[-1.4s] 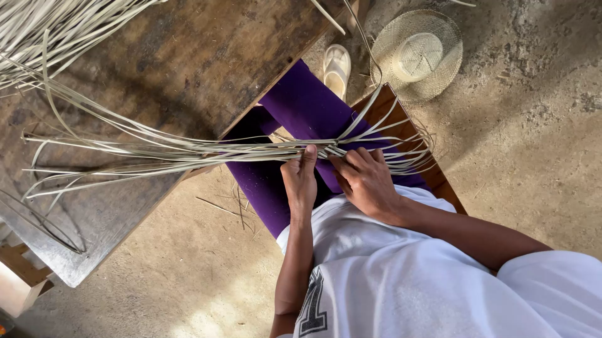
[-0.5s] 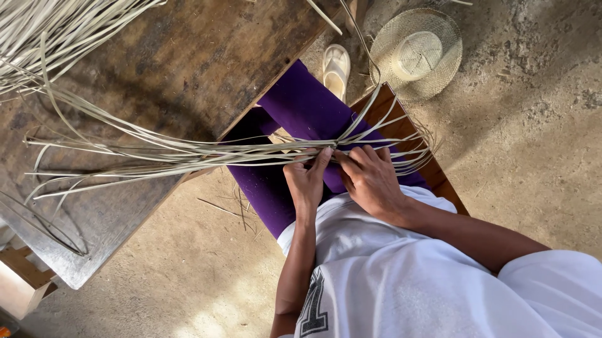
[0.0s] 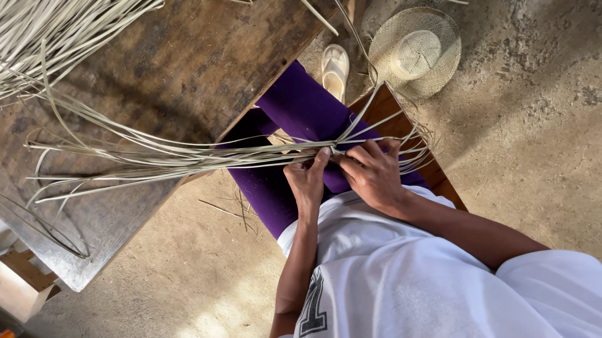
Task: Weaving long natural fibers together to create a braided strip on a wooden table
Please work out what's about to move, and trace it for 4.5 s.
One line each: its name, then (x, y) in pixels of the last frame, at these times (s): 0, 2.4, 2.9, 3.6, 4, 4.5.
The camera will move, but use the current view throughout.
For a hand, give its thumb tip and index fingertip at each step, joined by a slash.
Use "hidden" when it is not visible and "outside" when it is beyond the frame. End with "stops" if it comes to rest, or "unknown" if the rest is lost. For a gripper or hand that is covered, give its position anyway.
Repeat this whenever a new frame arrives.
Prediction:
left hand: (328, 145)/(327, 151) (331, 159)/(318, 163) (339, 148)/(327, 149) (329, 138)/(331, 162) (325, 141)/(329, 150) (310, 182)/(292, 177)
right hand: (345, 159)/(339, 159) (280, 188)/(289, 194) (353, 158)/(347, 152) (341, 162)/(342, 137) (339, 167)/(339, 153) (329, 157)/(338, 157)

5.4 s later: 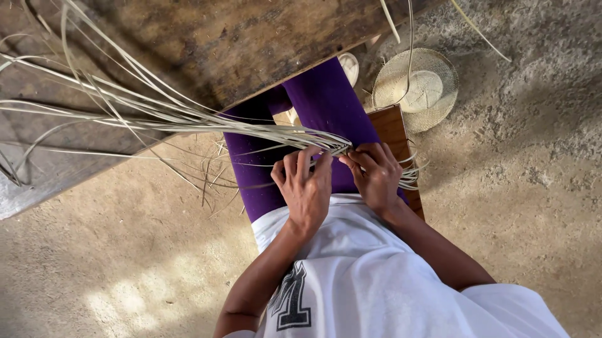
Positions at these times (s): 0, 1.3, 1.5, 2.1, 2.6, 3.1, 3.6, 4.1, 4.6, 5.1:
bundle of long pale fibers, partly braided: (327, 144) (333, 145) (335, 146) (340, 147) (329, 151) (326, 154) (326, 153) stops
left hand: (324, 156)/(328, 159) (341, 155)/(335, 150) (348, 155)/(343, 149) (340, 150)/(335, 152) (327, 158)/(327, 162) (333, 160)/(331, 165) (332, 161)/(328, 165) (335, 153)/(326, 172) (326, 154)/(322, 166) (328, 154)/(330, 158)
right hand: (339, 154)/(348, 152) (345, 152)/(354, 160) (345, 153)/(355, 160) (356, 144)/(357, 145) (351, 155)/(345, 150) (344, 157)/(348, 157) (347, 155)/(352, 156) (340, 157)/(344, 156) (338, 149)/(351, 148) (337, 150)/(346, 149)

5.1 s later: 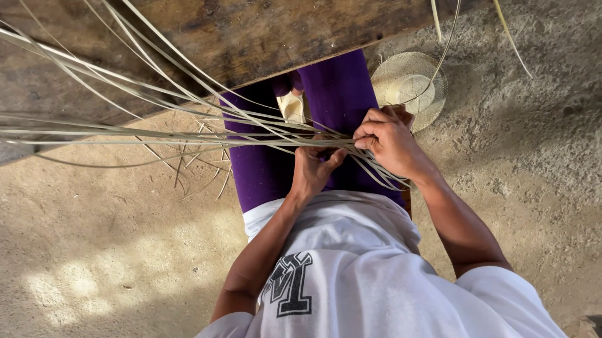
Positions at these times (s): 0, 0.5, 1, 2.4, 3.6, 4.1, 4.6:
bundle of long pale fibers, partly braided: (337, 143) (336, 142) (336, 142) (336, 141) (320, 137) (333, 140) (343, 140)
left hand: (346, 147)/(344, 152) (347, 147)/(346, 148) (342, 143)/(340, 153) (347, 149)/(344, 152) (343, 151)/(336, 163) (348, 150)/(345, 150) (345, 146)/(344, 145)
right hand: (351, 144)/(360, 144) (350, 145)/(356, 144) (350, 146)/(355, 146) (346, 144)/(356, 143) (327, 145)/(326, 146) (349, 159)/(348, 163) (354, 157)/(350, 155)

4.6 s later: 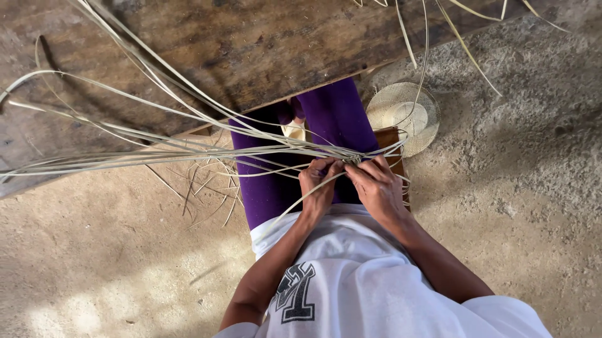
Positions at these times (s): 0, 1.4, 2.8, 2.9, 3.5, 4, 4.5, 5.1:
bundle of long pale fibers, partly braided: (339, 155) (338, 154) (326, 151) (326, 153) (322, 152) (332, 155) (339, 159) (342, 157)
right hand: (349, 169)/(346, 167) (363, 176)/(362, 169) (341, 163)/(339, 163) (338, 178)/(337, 181) (330, 159)/(329, 161) (349, 155)/(346, 160) (351, 172)/(348, 178) (360, 173)/(361, 166)

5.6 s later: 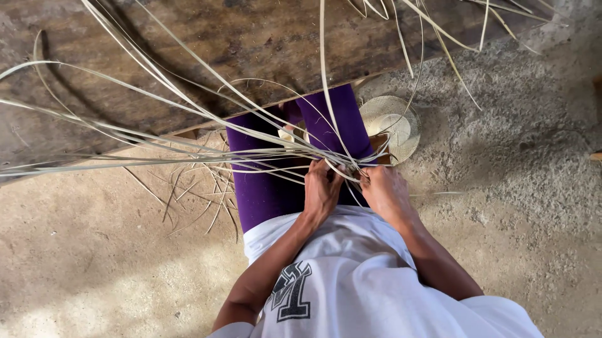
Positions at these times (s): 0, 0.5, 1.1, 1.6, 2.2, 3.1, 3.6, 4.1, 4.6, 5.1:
right hand: (362, 175)/(365, 185) (350, 174)/(353, 169) (352, 172)/(352, 169) (347, 160)/(344, 156) (359, 162)/(357, 166) (347, 166)/(352, 166) (353, 171)/(356, 176) (353, 167)/(352, 173) (347, 168)/(349, 168) (352, 175)/(351, 170)

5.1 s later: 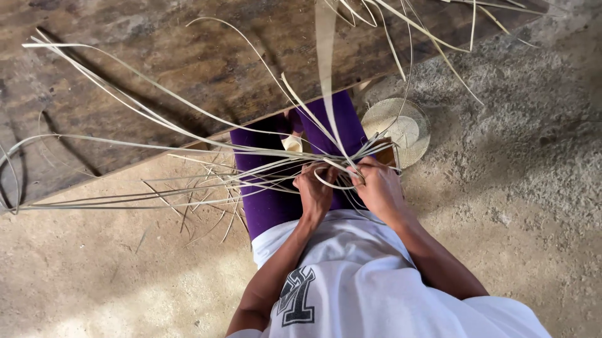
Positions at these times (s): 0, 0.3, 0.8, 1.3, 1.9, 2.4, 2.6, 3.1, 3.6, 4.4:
bundle of long pale fibers, partly braided: (337, 163) (337, 163) (329, 163) (325, 161) (325, 160) (320, 164) (325, 163) (333, 168) (338, 165) (340, 160)
right hand: (350, 178)/(349, 172) (354, 173)/(353, 171) (341, 166)/(342, 169) (339, 164)/(348, 175) (339, 158)/(338, 161) (329, 169)/(333, 167) (333, 168)/(337, 166) (349, 183)/(354, 182) (356, 175)/(357, 184) (356, 166)/(363, 167)

